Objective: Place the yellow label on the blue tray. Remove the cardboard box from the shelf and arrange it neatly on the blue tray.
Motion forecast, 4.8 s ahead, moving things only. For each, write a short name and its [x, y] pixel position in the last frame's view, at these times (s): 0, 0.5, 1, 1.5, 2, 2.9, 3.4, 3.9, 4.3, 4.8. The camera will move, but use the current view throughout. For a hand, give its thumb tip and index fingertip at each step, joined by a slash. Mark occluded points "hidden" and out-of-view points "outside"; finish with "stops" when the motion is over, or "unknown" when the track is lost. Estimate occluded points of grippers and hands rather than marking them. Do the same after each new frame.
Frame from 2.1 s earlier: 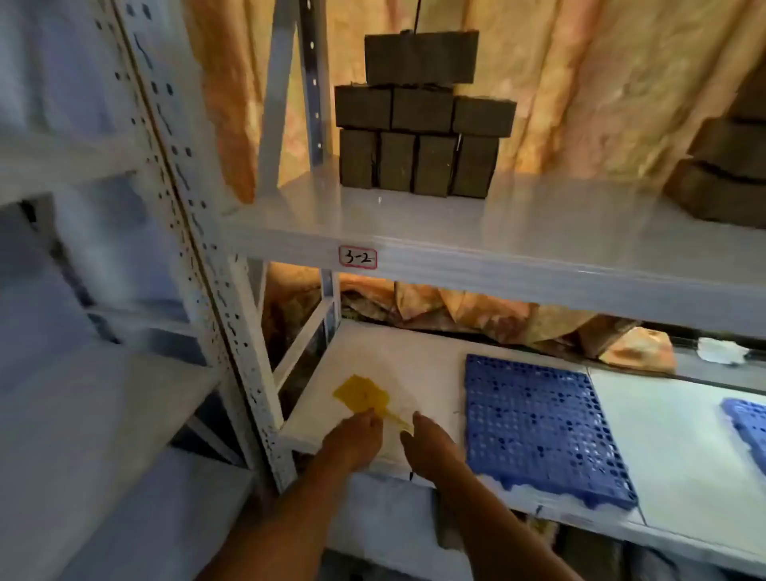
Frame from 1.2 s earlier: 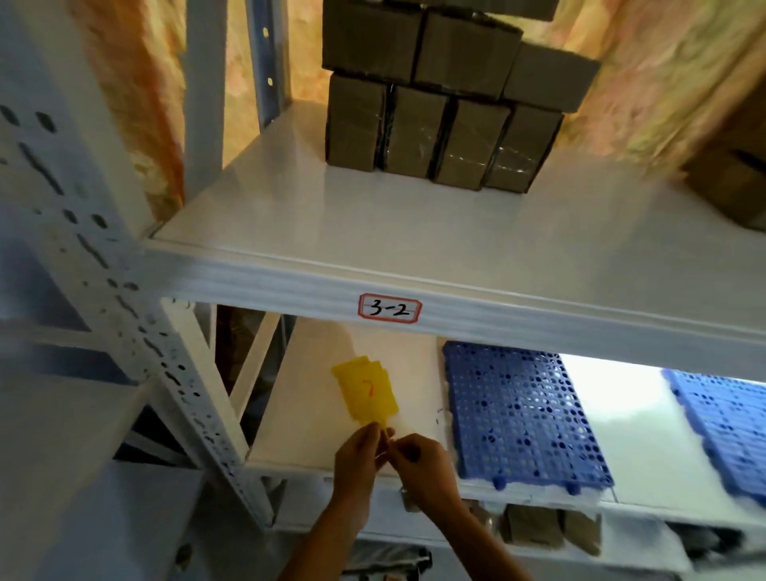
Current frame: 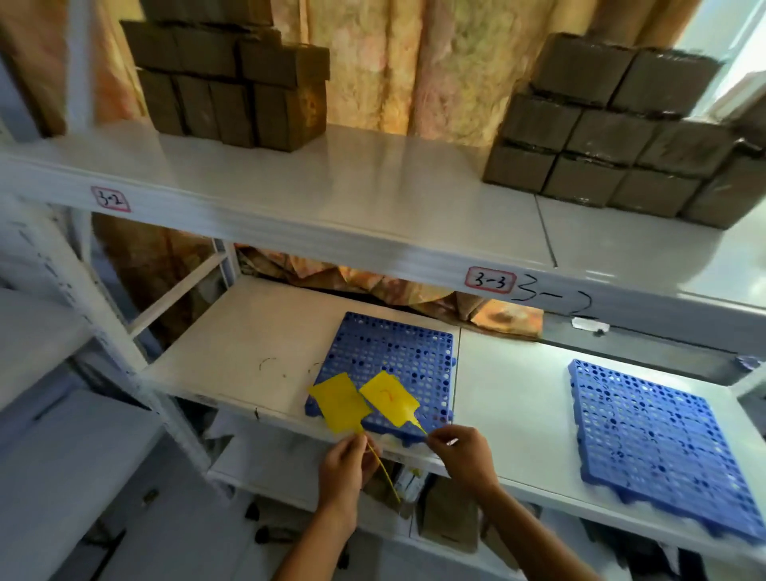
yellow label tag: [389, 398] [546, 460] [652, 465] [632, 470] [648, 470] stops
yellow label tag: [340, 401] [508, 459] [604, 469] [587, 446] [463, 415] [352, 394] stops
left hand: [362, 441]/[372, 447] [542, 525]/[551, 528] [660, 525]/[667, 523] [644, 496]/[649, 498] [521, 449]/[522, 446] [349, 423]/[357, 427] [331, 352]/[327, 337] [135, 270]/[166, 237] [79, 66]/[117, 93] outside
right hand: [427, 443]/[425, 445] [594, 548]/[595, 550] [747, 511]/[740, 515] [730, 501]/[716, 493] [536, 456]/[534, 457] [401, 401]/[400, 408] [394, 389]/[405, 389] [189, 291]/[255, 269] [165, 109]/[220, 126] outside

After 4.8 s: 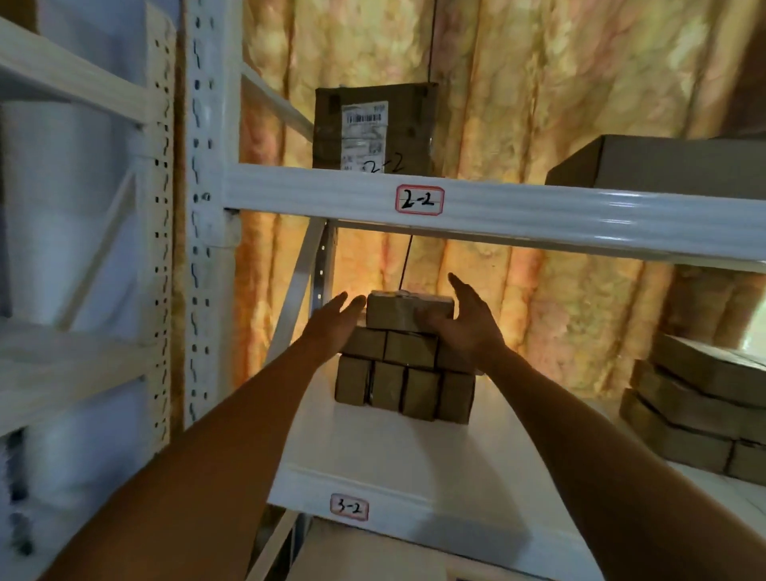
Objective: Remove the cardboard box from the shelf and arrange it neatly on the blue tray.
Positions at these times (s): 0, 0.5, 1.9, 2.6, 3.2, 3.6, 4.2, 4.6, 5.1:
small cardboard box with white label: [409, 311] [395, 264] outside outside outside outside stops
small cardboard box with yellow sticker: [455, 356] [455, 356] outside outside outside outside outside stops
left hand: [364, 297]/[352, 300] [391, 262]/[367, 250] outside outside outside outside outside/[459, 578] outside [384, 441]/[378, 456]
right hand: [421, 308]/[451, 276] [447, 266]/[461, 259] outside outside outside outside outside outside [443, 458]/[440, 456]

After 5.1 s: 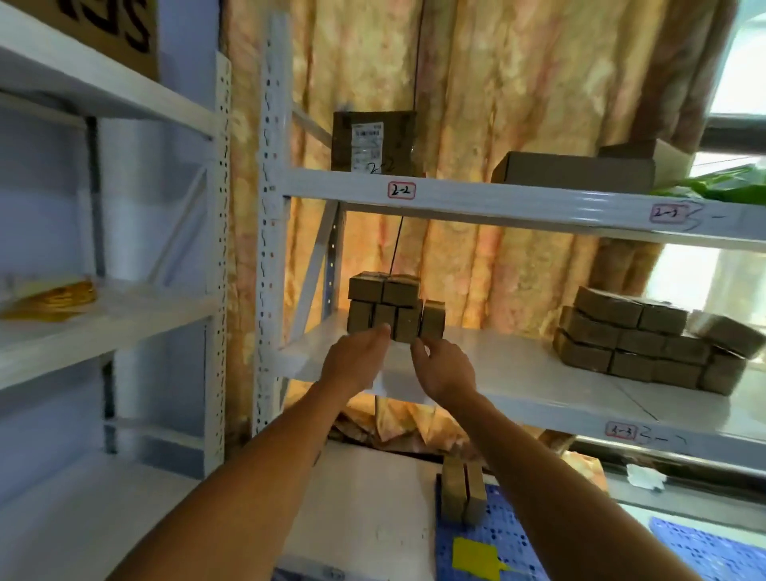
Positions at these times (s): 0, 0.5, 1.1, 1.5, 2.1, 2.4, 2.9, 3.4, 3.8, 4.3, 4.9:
small cardboard box with white label: [366, 286] [371, 285] [381, 250] [448, 315] [498, 523] [472, 484] [451, 469] [516, 469] [551, 504] [523, 499] [524, 512]
small taped cardboard box: [401, 290] [399, 290] [421, 254] [502, 318] [552, 532] [544, 513] [498, 486] [498, 500] stops
left hand: [382, 326]/[379, 344] [361, 267]/[349, 287] [373, 276]/[369, 263] [432, 338]/[427, 323] [490, 538]/[485, 534] [461, 489]/[459, 491] [442, 467]/[441, 472] [505, 460]/[501, 464] [465, 474]/[452, 462] [463, 493]/[445, 484] [459, 451]/[450, 449]
right hand: [416, 337]/[416, 344] [413, 274]/[419, 295] [427, 272]/[438, 261] [517, 341]/[531, 335] [571, 553]/[586, 537] [546, 515]/[561, 513] [491, 490]/[504, 490] [525, 455]/[522, 458] [545, 499]/[559, 500] [526, 490]/[525, 488] [549, 471]/[542, 474]

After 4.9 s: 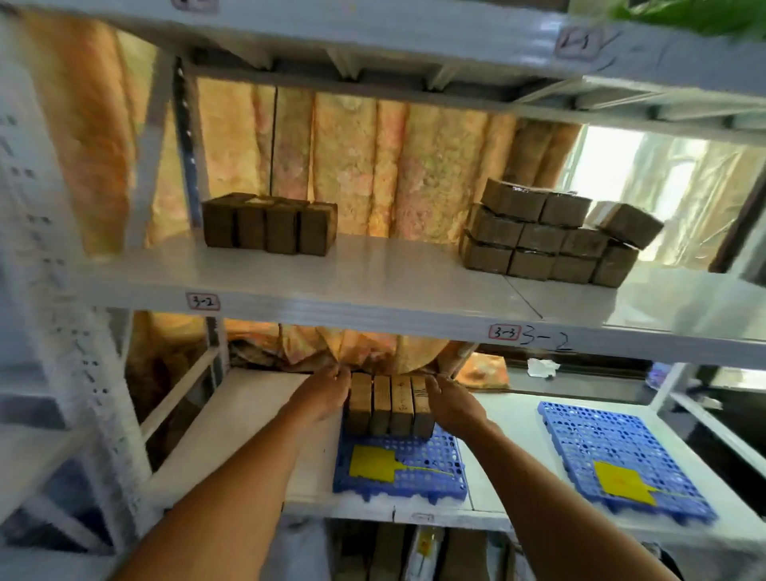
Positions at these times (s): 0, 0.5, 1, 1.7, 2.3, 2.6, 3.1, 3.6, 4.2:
small brown cardboard box: [220, 222] [220, 222] [220, 222] [212, 189] [257, 233] [341, 353] [373, 440] [368, 375] [361, 389]
small brown cardboard box: [317, 228] [317, 228] [317, 228] [322, 207] [328, 238] [416, 354] [416, 444] [395, 379] [384, 390]
left hand: [345, 368]/[340, 365] [251, 322]/[257, 305] [196, 206]/[195, 214] [209, 195]/[204, 199] [270, 293]/[256, 252] [355, 425]/[330, 373] [380, 470]/[363, 448] [368, 375]/[368, 379] [361, 370]/[350, 380]
right hand: [437, 377]/[433, 380] [291, 323]/[307, 310] [315, 214]/[344, 225] [319, 200]/[342, 206] [328, 278]/[346, 251] [423, 407]/[434, 379] [421, 464]/[430, 452] [397, 379]/[401, 383] [391, 375]/[390, 388]

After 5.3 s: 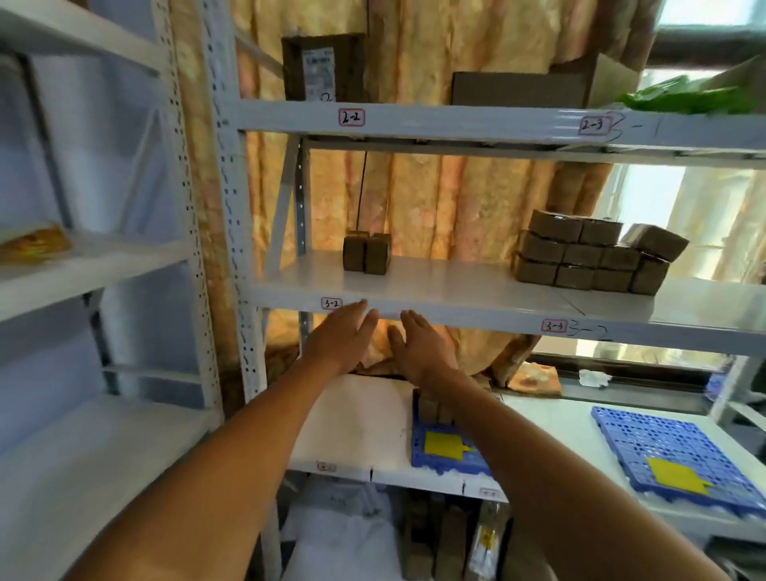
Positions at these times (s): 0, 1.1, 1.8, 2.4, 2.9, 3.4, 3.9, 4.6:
small brown cardboard box: [354, 252] [356, 229] [450, 277] [494, 389] [482, 376] [475, 377] stops
small brown cardboard box: [377, 254] [382, 233] [498, 281] [521, 398] [504, 379] [494, 384] stops
left hand: [376, 312]/[367, 300] [356, 249]/[348, 233] [451, 320]/[431, 287] [492, 402]/[484, 386] [480, 376]/[472, 377] [448, 352]/[442, 355] [431, 364]/[416, 365] [546, 385]/[524, 374]
right hand: [391, 325]/[405, 308] [376, 247]/[387, 235] [483, 309]/[510, 279] [516, 402]/[522, 396] [501, 378]/[501, 376] [492, 378]/[491, 383] [499, 370]/[499, 380] [607, 397]/[601, 395]

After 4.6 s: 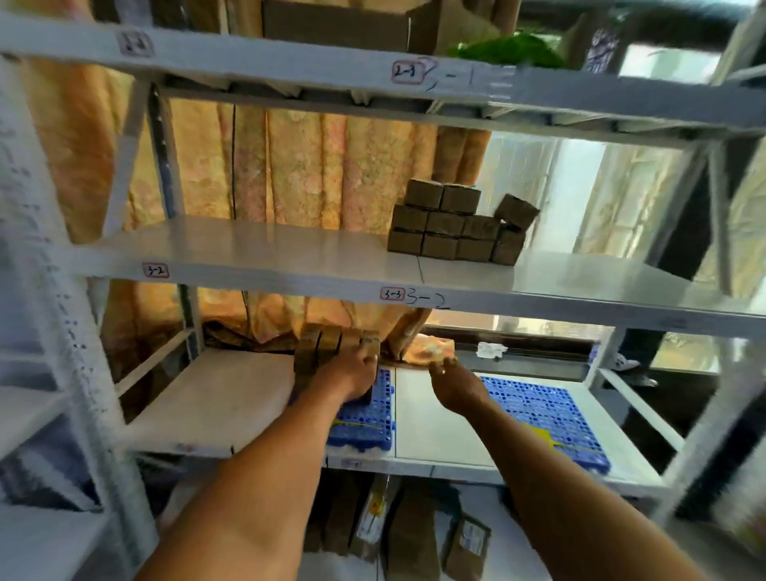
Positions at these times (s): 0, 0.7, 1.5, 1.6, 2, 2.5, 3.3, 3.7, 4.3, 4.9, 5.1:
cardboard box marked 4-2: [517, 211] [517, 211] [525, 209] [524, 206] [535, 182] [562, 212] [489, 359] [494, 394] [523, 406] [500, 381] [497, 381]
labelled cardboard box: [507, 246] [507, 246] [512, 254] [511, 255] [544, 217] [591, 231] [538, 358] [544, 396] [543, 400] [517, 384] [516, 383]
left hand: [374, 352]/[365, 343] [521, 284]/[502, 273] [539, 219]/[515, 195] [539, 217]/[514, 195] [546, 216]/[514, 176] [551, 214]/[546, 222] [516, 364]/[475, 353] [505, 396]/[498, 400] [513, 401]/[523, 407] [499, 382]/[492, 385] [498, 378]/[487, 384]
right hand: [435, 363]/[438, 362] [537, 291]/[541, 289] [501, 239]/[520, 234] [499, 241]/[512, 237] [533, 217]/[532, 229] [615, 228]/[586, 233] [551, 369]/[531, 367] [560, 400]/[539, 403] [558, 407]/[553, 409] [522, 384]/[524, 389] [527, 378]/[523, 386]

